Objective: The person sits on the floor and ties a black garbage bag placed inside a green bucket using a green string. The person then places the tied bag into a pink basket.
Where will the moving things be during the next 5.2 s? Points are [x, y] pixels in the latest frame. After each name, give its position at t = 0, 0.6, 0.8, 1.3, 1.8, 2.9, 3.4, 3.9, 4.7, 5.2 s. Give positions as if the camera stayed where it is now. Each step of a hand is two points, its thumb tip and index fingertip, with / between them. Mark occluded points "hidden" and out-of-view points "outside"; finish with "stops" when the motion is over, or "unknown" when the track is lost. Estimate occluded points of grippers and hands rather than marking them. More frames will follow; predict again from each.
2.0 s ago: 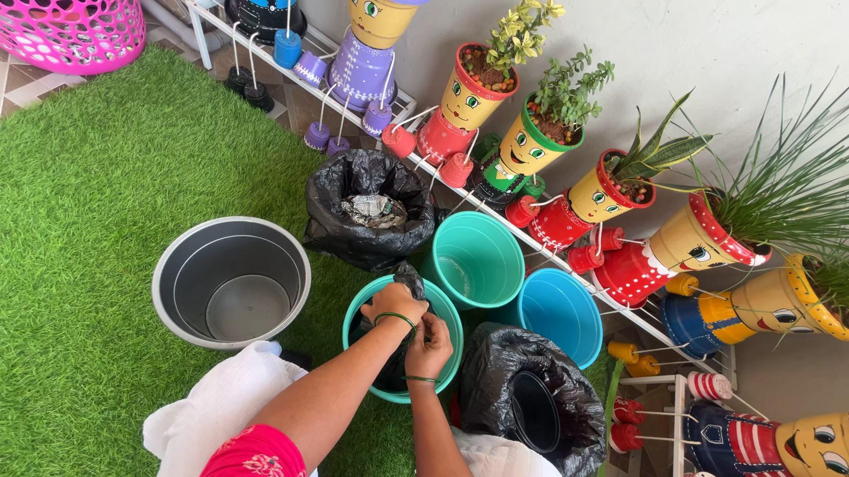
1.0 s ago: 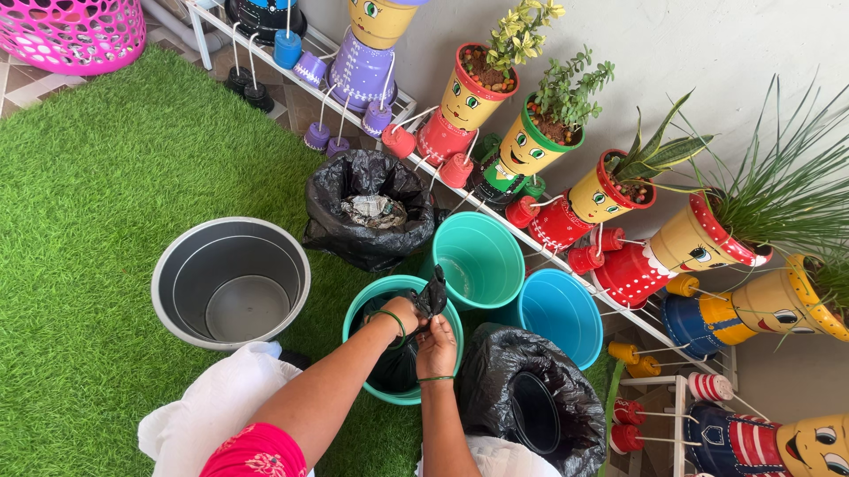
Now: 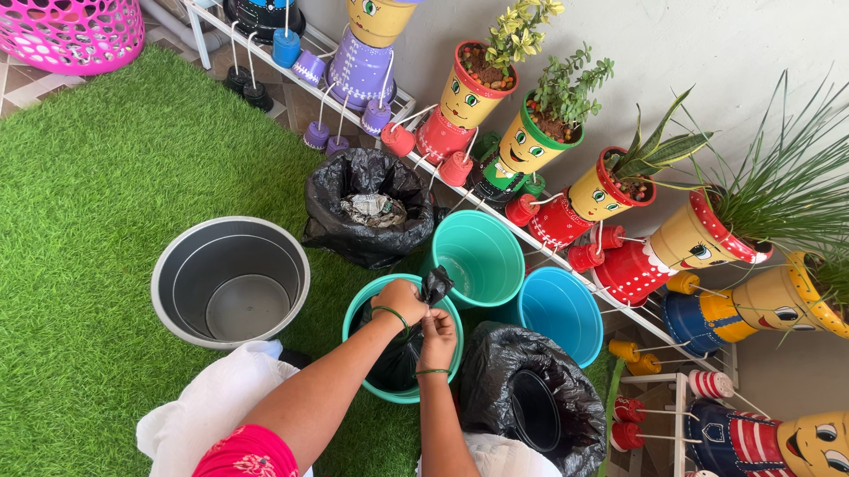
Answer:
left hand: [426, 310]/[417, 308] [414, 311]/[408, 312] [423, 305]/[416, 304] [418, 311]/[415, 309] [426, 309]/[421, 307] [425, 283]/[417, 288] [428, 319]/[418, 300] [431, 308]/[421, 301] [432, 294]/[419, 307] [420, 306]/[415, 304]

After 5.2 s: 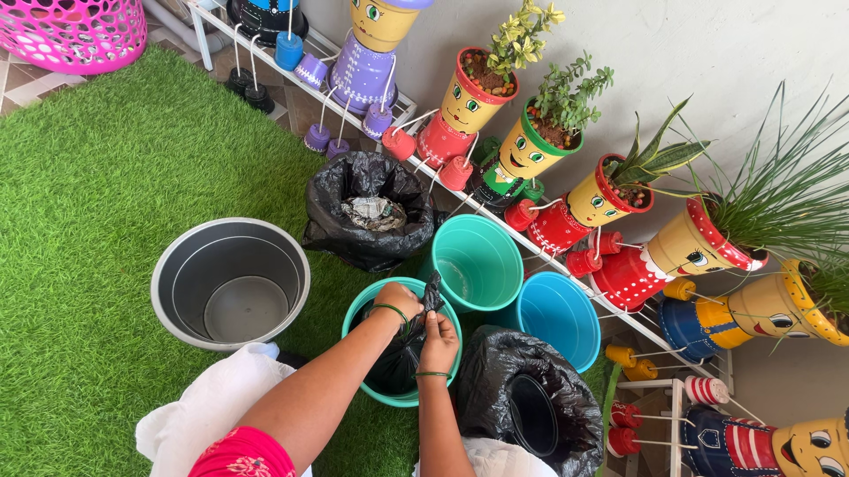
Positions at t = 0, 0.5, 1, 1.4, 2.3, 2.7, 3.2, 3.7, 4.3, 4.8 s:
left hand: [422, 308]/[417, 306] [430, 311]/[424, 310] [432, 318]/[426, 314] [434, 314]/[426, 308] [432, 311]/[423, 304] [426, 298]/[430, 292] [422, 326]/[426, 320] [430, 319]/[430, 319] [423, 311]/[411, 308] [424, 300]/[417, 302]
right hand: [433, 313]/[425, 315] [435, 316]/[426, 314] [434, 317]/[428, 321] [435, 314]/[428, 317] [424, 316]/[429, 319] [434, 317]/[439, 319] [429, 324]/[430, 322] [430, 326]/[427, 326] [415, 321]/[429, 312] [416, 309]/[428, 309]

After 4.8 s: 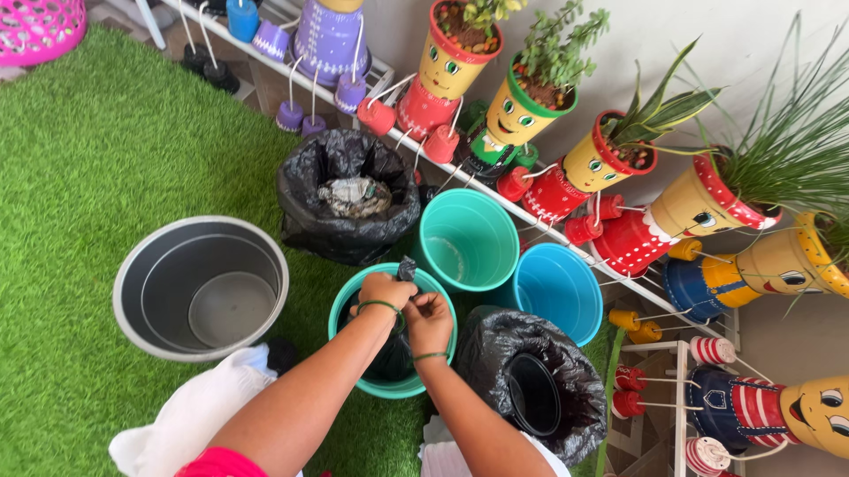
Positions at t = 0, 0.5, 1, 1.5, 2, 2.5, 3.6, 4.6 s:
left hand: [412, 292]/[405, 294] [417, 293]/[410, 295] [424, 284]/[415, 294] [412, 295]/[418, 286] [423, 292]/[413, 295] [416, 295]/[409, 298] [411, 284]/[408, 283] [424, 306]/[424, 304]
right hand: [404, 302]/[417, 300] [414, 300]/[418, 299] [421, 299]/[420, 297] [423, 299]/[420, 300] [427, 294]/[419, 302] [417, 300]/[415, 301] [427, 297]/[421, 300] [428, 305]/[420, 307]

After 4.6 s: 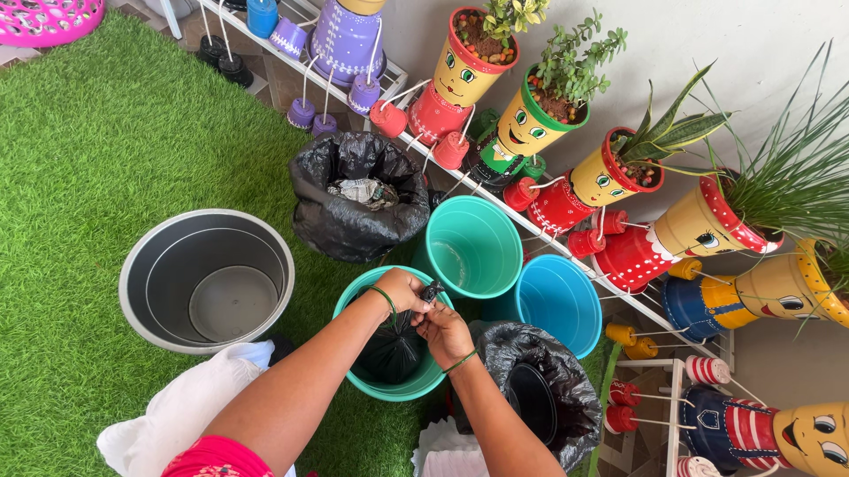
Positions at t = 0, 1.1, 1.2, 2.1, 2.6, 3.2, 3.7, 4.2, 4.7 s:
left hand: [426, 307]/[427, 305] [422, 282]/[412, 290] [423, 283]/[414, 290] [413, 290]/[422, 291] [427, 302]/[439, 292] [433, 289]/[422, 288] [422, 283]/[411, 290] [420, 259]/[412, 275] [424, 290]/[434, 284]

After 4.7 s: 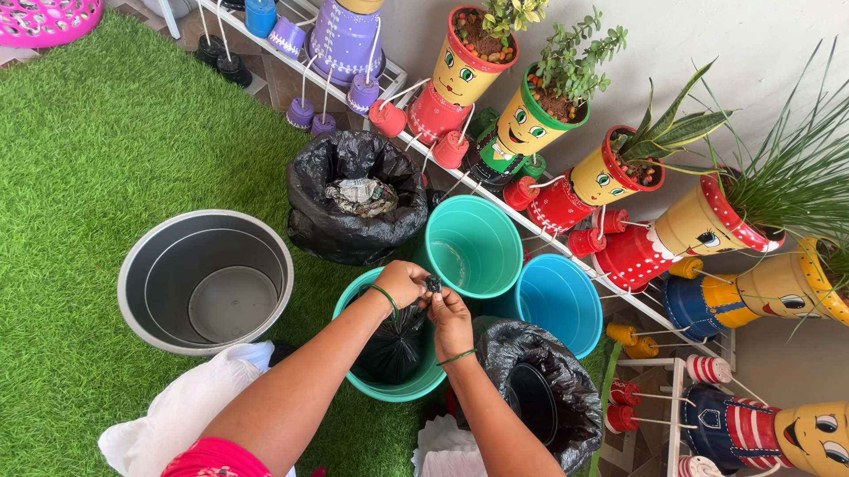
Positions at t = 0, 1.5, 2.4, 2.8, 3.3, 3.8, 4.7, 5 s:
left hand: [423, 288]/[433, 282] [434, 286]/[422, 286] [435, 293]/[441, 283] [435, 289]/[427, 288] [440, 278]/[421, 277] [441, 278]/[421, 290] [434, 304]/[426, 300] [431, 303]/[420, 300]

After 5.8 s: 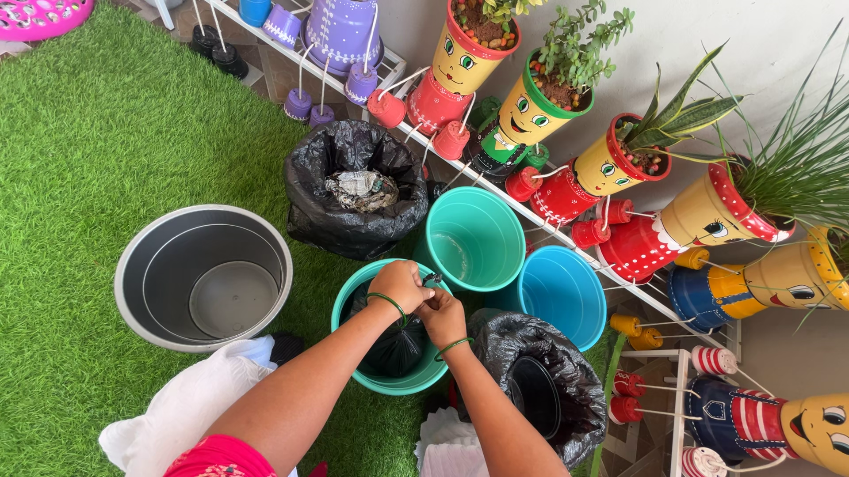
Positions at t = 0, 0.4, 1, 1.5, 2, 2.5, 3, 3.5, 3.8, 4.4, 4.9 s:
black garbage bag with twisted neck: [395, 342] [394, 341] [392, 319] [393, 319] [394, 321] [395, 322] [395, 326] [403, 326] [409, 325] stops
left hand: [431, 296]/[415, 290] [442, 281]/[417, 292] [400, 306]/[396, 334] [405, 323]/[398, 336] [396, 334]/[392, 342] [394, 336]/[383, 348] [399, 339]/[387, 338] [401, 339]/[396, 337] [397, 335]/[403, 336] [410, 330]/[414, 330] [411, 333]/[414, 333]
right hand: [413, 302]/[418, 301] [419, 299]/[418, 300] [430, 299]/[436, 304] [419, 315]/[422, 319] [422, 330]/[429, 334] [435, 328]/[438, 332] [444, 321]/[445, 328] [446, 310]/[444, 319] [442, 307]/[442, 314] [443, 302]/[442, 307] [438, 302]/[437, 305]

